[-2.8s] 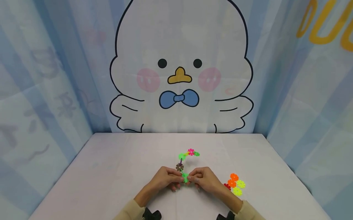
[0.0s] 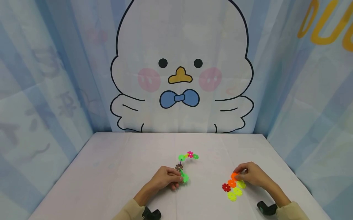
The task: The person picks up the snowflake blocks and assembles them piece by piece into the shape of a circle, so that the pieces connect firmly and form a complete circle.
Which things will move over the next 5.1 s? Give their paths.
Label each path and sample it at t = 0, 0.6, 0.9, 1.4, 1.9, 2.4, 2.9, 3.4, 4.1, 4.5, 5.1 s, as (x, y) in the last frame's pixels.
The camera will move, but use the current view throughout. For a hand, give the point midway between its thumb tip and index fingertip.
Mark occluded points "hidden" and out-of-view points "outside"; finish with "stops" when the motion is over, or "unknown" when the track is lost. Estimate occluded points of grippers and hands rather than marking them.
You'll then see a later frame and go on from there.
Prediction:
orange snowflake block: (234, 177) (228, 174) (220, 173) (204, 174) (193, 177) (191, 177) (191, 177) stops
right hand: (235, 175) (229, 172) (222, 172) (207, 174) (196, 176) (195, 176) (194, 177) (193, 178) stops

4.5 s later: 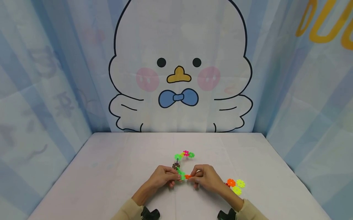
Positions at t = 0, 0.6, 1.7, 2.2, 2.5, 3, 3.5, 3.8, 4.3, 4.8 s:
red snowflake block: (226, 187) (226, 187) (226, 187) (225, 185) (225, 185) (225, 185) (225, 182) (223, 178) (213, 177) (203, 175)
right hand: (190, 178) (190, 177) (219, 177) (224, 185) (224, 186) (224, 186) (224, 183) (222, 179) (212, 175) (203, 176)

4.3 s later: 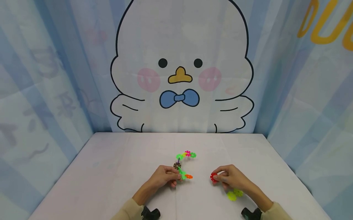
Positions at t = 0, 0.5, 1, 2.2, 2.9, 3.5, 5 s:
multicolored snowflake block chain: (177, 166) (177, 166) (177, 166) (177, 166) (177, 165) (176, 165) (178, 157)
orange snowflake block: (189, 177) (189, 177) (189, 177) (188, 177) (187, 177) (186, 176) (180, 171)
red snowflake block: (214, 177) (204, 176) (196, 177) (195, 178) (194, 179) (192, 178) (185, 176)
right hand: (213, 176) (204, 176) (196, 177) (194, 177) (194, 177) (193, 177) (187, 174)

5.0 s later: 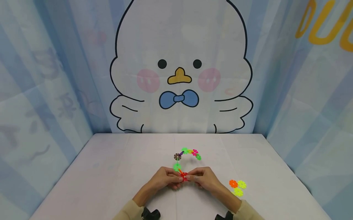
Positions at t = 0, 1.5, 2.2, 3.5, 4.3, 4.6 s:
orange snowflake block: (233, 184) (233, 184) (233, 183) (225, 180) (199, 181) (193, 180)
right hand: (187, 175) (218, 176) (232, 182) (225, 180) (201, 178) (195, 178)

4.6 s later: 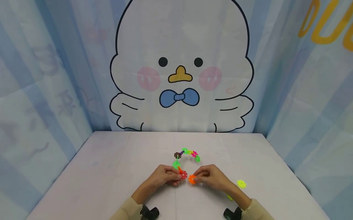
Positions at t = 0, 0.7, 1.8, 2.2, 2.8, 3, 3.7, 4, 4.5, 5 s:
orange snowflake block: (192, 179) (191, 177) (189, 176) stops
right hand: (195, 177) (194, 176) (192, 176) (191, 174) (189, 173) (189, 173) (223, 175) (236, 178) (239, 182) (239, 182)

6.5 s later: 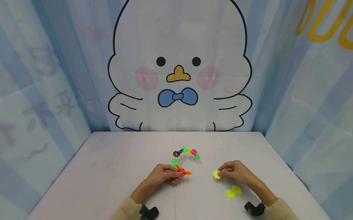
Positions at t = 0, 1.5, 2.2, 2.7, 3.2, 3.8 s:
multicolored snowflake block chain: (176, 154) (175, 153) (175, 153) (177, 153) (179, 148) (184, 148)
yellow snowflake block: (217, 174) (193, 174) (193, 175) (193, 175) (190, 174) (188, 175)
right hand: (218, 172) (194, 171) (194, 173) (194, 173) (192, 171) (190, 173)

